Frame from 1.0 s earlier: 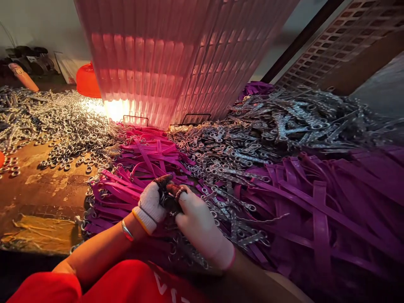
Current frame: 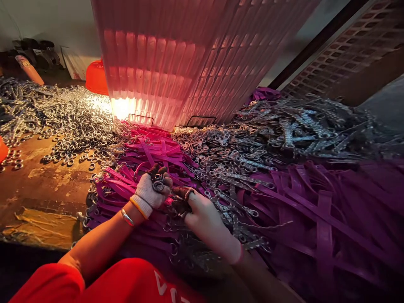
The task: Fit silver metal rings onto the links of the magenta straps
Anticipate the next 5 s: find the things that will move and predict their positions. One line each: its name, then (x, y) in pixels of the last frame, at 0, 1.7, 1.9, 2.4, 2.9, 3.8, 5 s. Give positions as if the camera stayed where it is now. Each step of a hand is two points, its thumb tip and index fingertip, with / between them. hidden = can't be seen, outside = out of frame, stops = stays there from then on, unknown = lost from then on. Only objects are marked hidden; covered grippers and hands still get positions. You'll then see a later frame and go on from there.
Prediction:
magenta strap with clasp: hidden hidden hidden hidden (162, 156) (164, 176) (146, 187)
silver patterned link strap: (177, 199) (174, 210) (175, 213) (176, 209) (195, 190) (179, 203) (182, 210)
right hand: (186, 207)/(172, 194) (188, 219)/(174, 209) (190, 227)/(188, 228) (183, 221)/(180, 224) (204, 200)/(196, 199) (187, 212)/(181, 207) (188, 223)/(184, 217)

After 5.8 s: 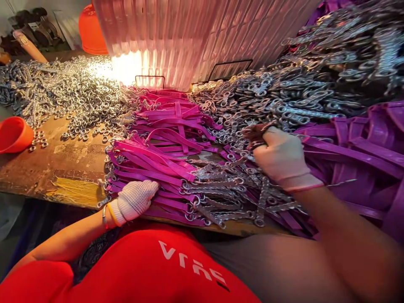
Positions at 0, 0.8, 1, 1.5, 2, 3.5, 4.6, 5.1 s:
handful of silver metal clasps and rings: hidden hidden (148, 191) (165, 183) (182, 167) (175, 160) hidden hidden
magenta strap with clasp: hidden hidden hidden hidden hidden (190, 122) (169, 147) (166, 154)
silver patterned link strap: (251, 139) (178, 178) (161, 187) (185, 173) (200, 165) (200, 158) (184, 171) (192, 177)
left hand: (148, 194)/(156, 190) (148, 191)/(154, 189) (155, 189)/(155, 191) (188, 169)/(184, 171) (206, 152)/(199, 155) (198, 145)/(190, 156) (185, 171)/(179, 178) unknown
right hand: (251, 141)/(244, 134) (162, 187)/(161, 189) (170, 191)/(162, 182) (192, 179)/(194, 178) (205, 168)/(205, 169) (213, 168)/(204, 166) (200, 180)/(195, 179) (197, 184)/(195, 182)

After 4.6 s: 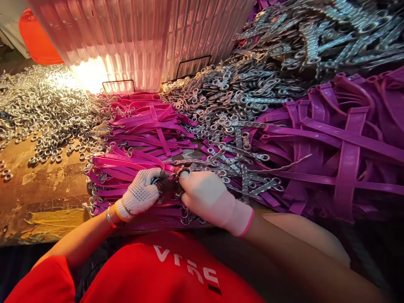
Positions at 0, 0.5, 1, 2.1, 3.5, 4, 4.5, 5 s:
handful of silver metal clasps and rings: hidden hidden (139, 178) (153, 183) hidden hidden (163, 180) hidden
magenta strap with clasp: (151, 158) (150, 166) (158, 164) hidden hidden hidden hidden hidden
magenta strap with clasp: hidden hidden hidden hidden hidden (193, 141) (162, 149) (158, 151)
silver patterned link strap: (172, 179) (180, 183) hidden hidden hidden hidden hidden hidden
silver patterned link strap: hidden hidden hidden (163, 166) (221, 140) (204, 147) (185, 170) (182, 173)
right hand: (188, 185)/(184, 184) (187, 190)/(184, 187) (244, 125)/(238, 126) (165, 167)/(158, 156) (229, 153)/(218, 151) (220, 163)/(203, 156) (197, 177)/(189, 173) (188, 179)/(184, 178)

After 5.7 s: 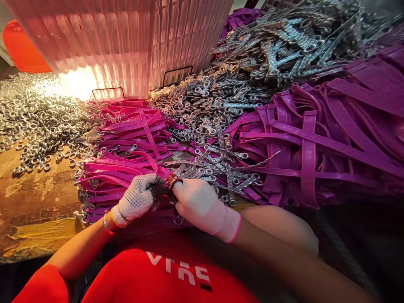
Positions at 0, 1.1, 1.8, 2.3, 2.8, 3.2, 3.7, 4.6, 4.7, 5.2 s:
handful of silver metal clasps and rings: hidden (147, 182) (154, 186) (152, 180) (150, 175) (148, 171) hidden hidden hidden hidden
magenta strap with clasp: (150, 158) (158, 174) hidden hidden hidden hidden hidden hidden hidden hidden
magenta strap with clasp: (150, 136) (150, 136) (150, 136) (150, 136) (150, 136) (150, 136) (146, 126) (153, 147) (153, 148) (156, 149)
silver patterned link strap: hidden hidden (186, 162) (171, 179) (171, 178) (170, 162) (186, 155) (171, 169) (171, 173) (180, 168)
left hand: (167, 186)/(164, 194) (163, 165)/(163, 169) (168, 169)/(177, 162) (169, 180)/(168, 186) (168, 184)/(163, 188) (165, 156)/(164, 163) (159, 158)/(160, 156) (168, 173)/(162, 183) (167, 174)/(161, 184) (159, 179)/(161, 185)
right hand: (180, 190)/(175, 192) (183, 188)/(180, 185) (245, 154)/(232, 155) (179, 179)/(157, 167) (183, 190)/(175, 189) (184, 170)/(176, 171) (194, 163)/(183, 160) (183, 179)/(174, 176) (185, 182)/(174, 178) (176, 181)/(173, 183)

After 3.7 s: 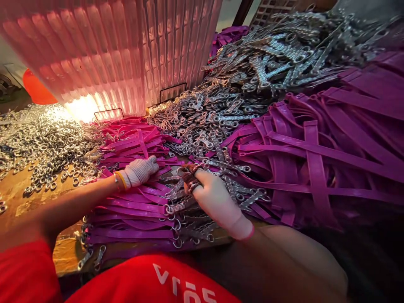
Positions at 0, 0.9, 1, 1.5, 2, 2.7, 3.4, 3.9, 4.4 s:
handful of silver metal clasps and rings: hidden hidden hidden hidden (97, 207) (150, 209) (148, 212) (124, 132) hidden
magenta strap with clasp: (143, 145) (149, 167) (149, 168) (153, 168) (129, 185) (129, 185) hidden hidden hidden
silver patterned link strap: (183, 173) (169, 187) (169, 192) (178, 186) (187, 180) hidden hidden hidden hidden
silver patterned link strap: hidden hidden hidden hidden hidden (170, 181) (164, 191) (175, 174) (176, 171)
left hand: (157, 175)/(158, 173) (162, 194)/(158, 204) (161, 195)/(157, 205) (154, 199)/(158, 206) (110, 188)/(112, 179) (166, 192)/(173, 183) (164, 189)/(159, 196) (133, 122)/(138, 119) (162, 117)/(160, 118)
right hand: (190, 182)/(179, 178) (180, 200)/(171, 195) (181, 202)/(171, 197) (172, 201)/(170, 203) (208, 182)/(209, 182) (186, 186)/(177, 180) (179, 199)/(175, 198) (185, 187)/(184, 194) (191, 189)/(181, 191)

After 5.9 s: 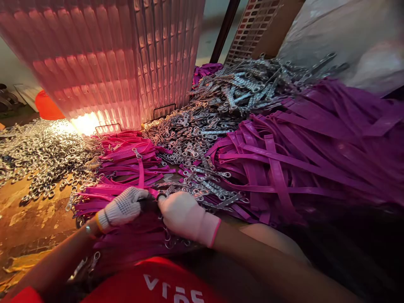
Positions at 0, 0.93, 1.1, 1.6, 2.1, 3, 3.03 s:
handful of silver metal clasps and rings: hidden hidden (135, 199) (134, 218) (133, 242) (134, 211) (134, 209)
magenta strap with clasp: (141, 173) (109, 186) (109, 186) (109, 186) (109, 186) hidden hidden
silver patterned link strap: hidden hidden (155, 184) (156, 201) (157, 222) (153, 198) (153, 198)
right hand: (167, 209)/(165, 207) (203, 152)/(203, 151) (202, 150)/(201, 148) (178, 204)/(164, 193) (163, 228)/(148, 212) (163, 207)/(160, 205) (163, 205)/(160, 203)

